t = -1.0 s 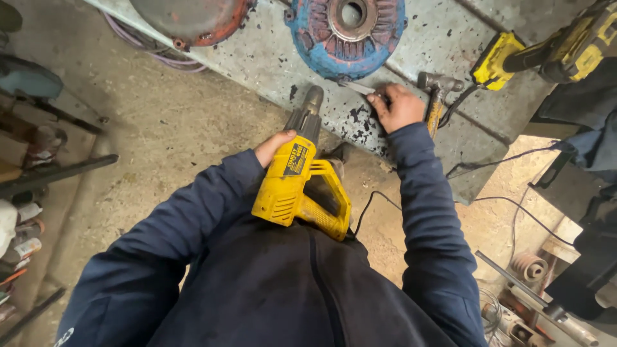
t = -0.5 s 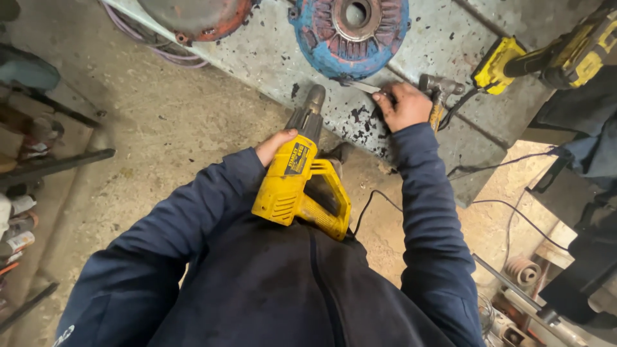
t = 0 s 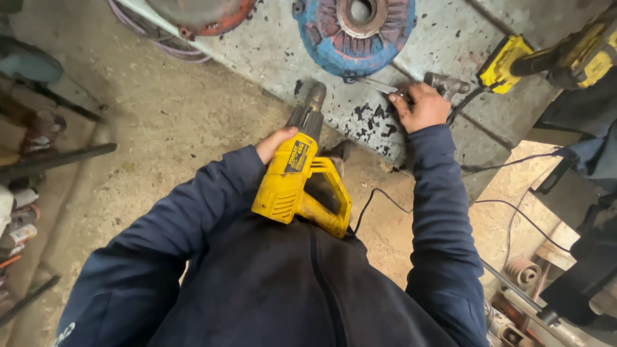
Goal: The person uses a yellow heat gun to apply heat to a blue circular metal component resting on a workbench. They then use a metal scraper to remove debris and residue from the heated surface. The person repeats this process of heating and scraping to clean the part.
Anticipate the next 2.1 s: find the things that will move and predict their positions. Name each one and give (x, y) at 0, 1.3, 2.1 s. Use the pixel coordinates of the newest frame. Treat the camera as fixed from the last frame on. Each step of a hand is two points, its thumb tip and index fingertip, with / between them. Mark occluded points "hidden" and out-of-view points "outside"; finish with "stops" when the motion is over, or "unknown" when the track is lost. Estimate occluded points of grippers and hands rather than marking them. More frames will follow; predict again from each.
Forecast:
right hand: (392, 98)/(404, 93) (388, 110)/(402, 101) (377, 81)/(382, 83)

